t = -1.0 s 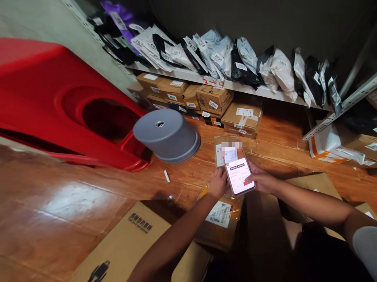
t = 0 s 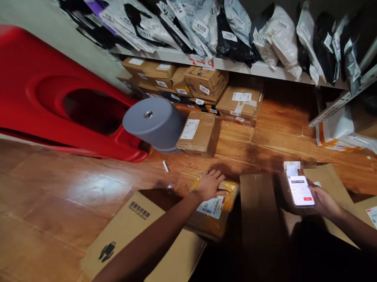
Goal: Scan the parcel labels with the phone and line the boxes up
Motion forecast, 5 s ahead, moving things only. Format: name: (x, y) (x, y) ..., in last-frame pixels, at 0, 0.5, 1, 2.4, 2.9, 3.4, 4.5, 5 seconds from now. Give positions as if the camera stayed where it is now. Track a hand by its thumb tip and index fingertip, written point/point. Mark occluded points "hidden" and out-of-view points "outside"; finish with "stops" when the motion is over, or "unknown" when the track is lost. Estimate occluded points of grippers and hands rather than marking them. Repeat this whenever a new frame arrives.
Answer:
smartphone: (299, 186) (291, 186) (272, 175) (232, 167) (233, 166) (240, 169) (295, 162) (300, 178)
box with yellow tape: (213, 206) (227, 165) (229, 151) hidden hidden (229, 145) stops
long brown cardboard box: (260, 219) (260, 219) (260, 219) (260, 219) (260, 219) (260, 219) (264, 214) (262, 206)
left hand: (228, 194)/(224, 180) (214, 148)/(207, 155) (239, 172)/(240, 158) unknown
right hand: (303, 187)/(294, 181) (296, 188)/(285, 175) (278, 187)/(269, 166) (228, 187)/(230, 158) (229, 187)/(230, 158) (243, 188)/(237, 160) (304, 174)/(296, 156) (309, 180)/(297, 177)

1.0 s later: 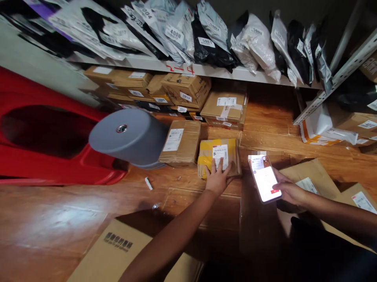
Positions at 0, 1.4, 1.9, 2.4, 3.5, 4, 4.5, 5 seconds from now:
smartphone: (265, 178) (223, 176) (224, 175) (231, 178) (286, 162) (292, 175) (293, 177) (318, 161)
long brown cardboard box: (258, 219) (258, 219) (258, 219) (258, 219) (262, 218) (259, 211) (256, 203) (273, 206)
right hand: (272, 189)/(261, 169) (220, 199)/(220, 167) (221, 199)/(220, 166) (237, 197)/(227, 168) (295, 172)/(286, 156) (300, 177)/(289, 175) (301, 179)/(291, 175) (327, 165)/(317, 158)

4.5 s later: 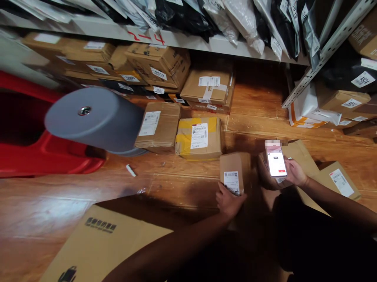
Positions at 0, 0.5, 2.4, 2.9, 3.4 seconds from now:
smartphone: (275, 159) (299, 142) (236, 167) (241, 166) (286, 159)
long brown cardboard box: (237, 184) (238, 181) hidden hidden (234, 150)
creased square cardboard box: (293, 161) (293, 161) (293, 161) (293, 161) (277, 162)
left hand: (243, 194)/(220, 180) (219, 204)/(236, 159) unknown
right hand: (283, 161)/(274, 157) (307, 146)/(299, 140) (240, 164)/(234, 157) (247, 185)/(237, 159) (297, 162)/(284, 151)

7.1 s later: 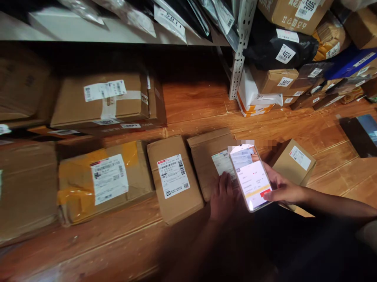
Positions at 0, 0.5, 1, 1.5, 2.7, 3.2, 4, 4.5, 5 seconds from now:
smartphone: (252, 177) (266, 156) (263, 154) (261, 155) (255, 157) stops
right hand: (262, 202)/(246, 161) (269, 172)/(262, 146) (265, 163)/(260, 150) (262, 163)/(257, 152) (256, 165)/(252, 153) stops

